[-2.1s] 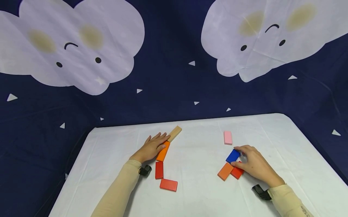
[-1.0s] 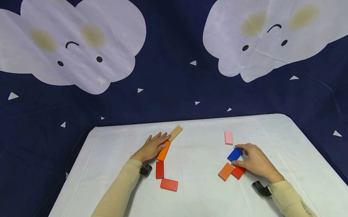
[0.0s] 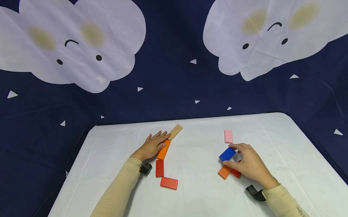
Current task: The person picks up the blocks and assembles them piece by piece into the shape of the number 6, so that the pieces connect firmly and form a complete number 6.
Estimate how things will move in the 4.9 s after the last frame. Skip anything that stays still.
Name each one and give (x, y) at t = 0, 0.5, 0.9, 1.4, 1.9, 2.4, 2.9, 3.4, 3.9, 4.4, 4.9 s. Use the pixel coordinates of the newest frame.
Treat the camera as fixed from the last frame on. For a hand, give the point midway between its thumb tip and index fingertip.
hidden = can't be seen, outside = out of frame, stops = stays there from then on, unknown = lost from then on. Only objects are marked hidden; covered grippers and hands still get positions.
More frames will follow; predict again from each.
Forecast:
blue block: (227, 154) (218, 160) (211, 162) (203, 167) (196, 170) (192, 174) (190, 176) (188, 177) stops
right hand: (227, 154) (219, 160) (211, 164) (202, 169) (195, 172) (191, 176) (189, 178) (187, 179) (187, 180) (188, 178) (203, 167)

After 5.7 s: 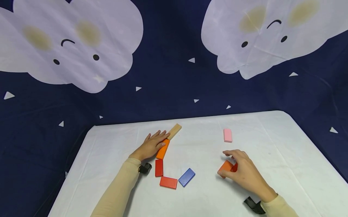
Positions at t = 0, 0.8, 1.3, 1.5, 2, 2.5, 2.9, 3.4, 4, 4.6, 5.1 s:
short orange block: (226, 168) (226, 168) (225, 169) (225, 168) (224, 167) (221, 163) (218, 161) (213, 159) (207, 157) (202, 157) (199, 158)
right hand: (221, 163) (226, 167) (225, 170) (225, 170) (225, 168) (222, 165) (218, 163) (214, 161) (209, 159) (203, 158) (200, 159)

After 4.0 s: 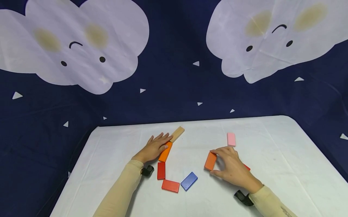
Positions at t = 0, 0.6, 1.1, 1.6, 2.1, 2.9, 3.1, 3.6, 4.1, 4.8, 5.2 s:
short orange block: (210, 161) (205, 161) (201, 162) (199, 163) (196, 163) (194, 164) stops
right hand: (211, 163) (206, 163) (202, 163) (200, 163) (197, 163) (195, 164) (195, 164) (195, 163) (203, 158) (225, 158) (235, 163)

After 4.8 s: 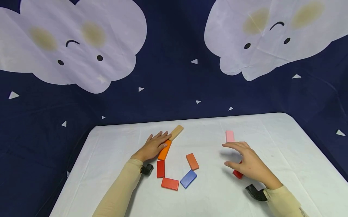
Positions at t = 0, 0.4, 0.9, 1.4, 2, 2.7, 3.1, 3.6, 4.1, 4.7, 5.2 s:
red block: (238, 173) (238, 173) (238, 173) (242, 169) (242, 169) (242, 169) (239, 169) (234, 165) (226, 160) (214, 154) (205, 152)
right hand: (224, 155) (234, 160) (240, 164) (239, 168) (239, 169) (238, 168) (237, 168) (232, 164) (224, 159) (211, 153) (203, 152)

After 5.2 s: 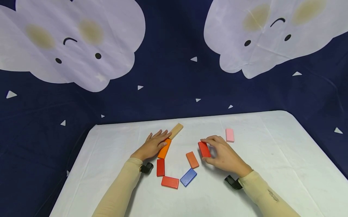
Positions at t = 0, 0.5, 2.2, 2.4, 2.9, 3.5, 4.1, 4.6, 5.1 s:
red block: (204, 150) (197, 148) (181, 145) (181, 146) (180, 146) (181, 149) (182, 149) stops
right hand: (203, 150) (195, 147) (180, 145) (179, 147) (180, 146) (184, 149) (185, 150) stops

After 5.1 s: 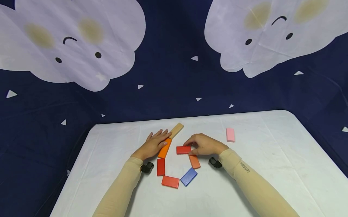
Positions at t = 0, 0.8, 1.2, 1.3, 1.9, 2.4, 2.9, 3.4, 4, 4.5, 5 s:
right hand: (187, 150) (190, 149) (196, 158) (196, 161) (199, 162) (190, 147) (182, 149) (185, 149) (187, 150) (188, 150) (192, 145)

